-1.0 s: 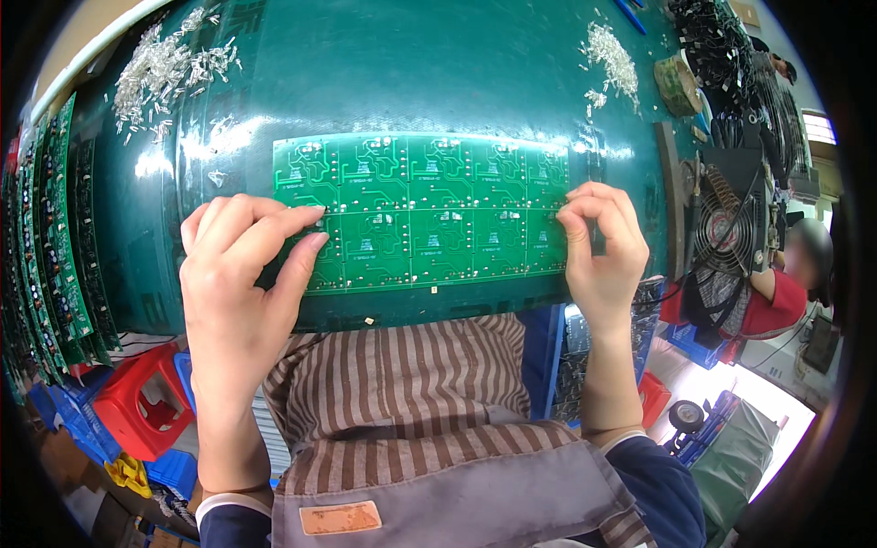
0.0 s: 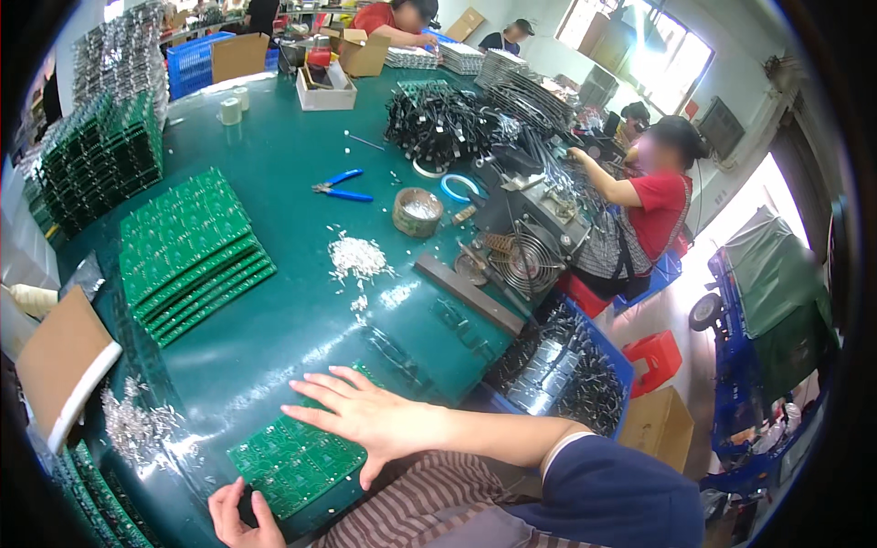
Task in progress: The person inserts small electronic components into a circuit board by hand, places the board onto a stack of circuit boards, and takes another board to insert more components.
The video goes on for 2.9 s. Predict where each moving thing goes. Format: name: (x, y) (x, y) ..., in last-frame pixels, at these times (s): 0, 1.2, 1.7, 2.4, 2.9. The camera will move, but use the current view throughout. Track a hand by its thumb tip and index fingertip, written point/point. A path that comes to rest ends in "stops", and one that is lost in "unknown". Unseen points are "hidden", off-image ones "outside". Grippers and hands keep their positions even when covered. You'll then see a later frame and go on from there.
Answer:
right hand: (369, 477)/(287, 402) (695, 500)/outside (611, 547)/outside (663, 390)/(596, 414) (426, 534)/(446, 510)

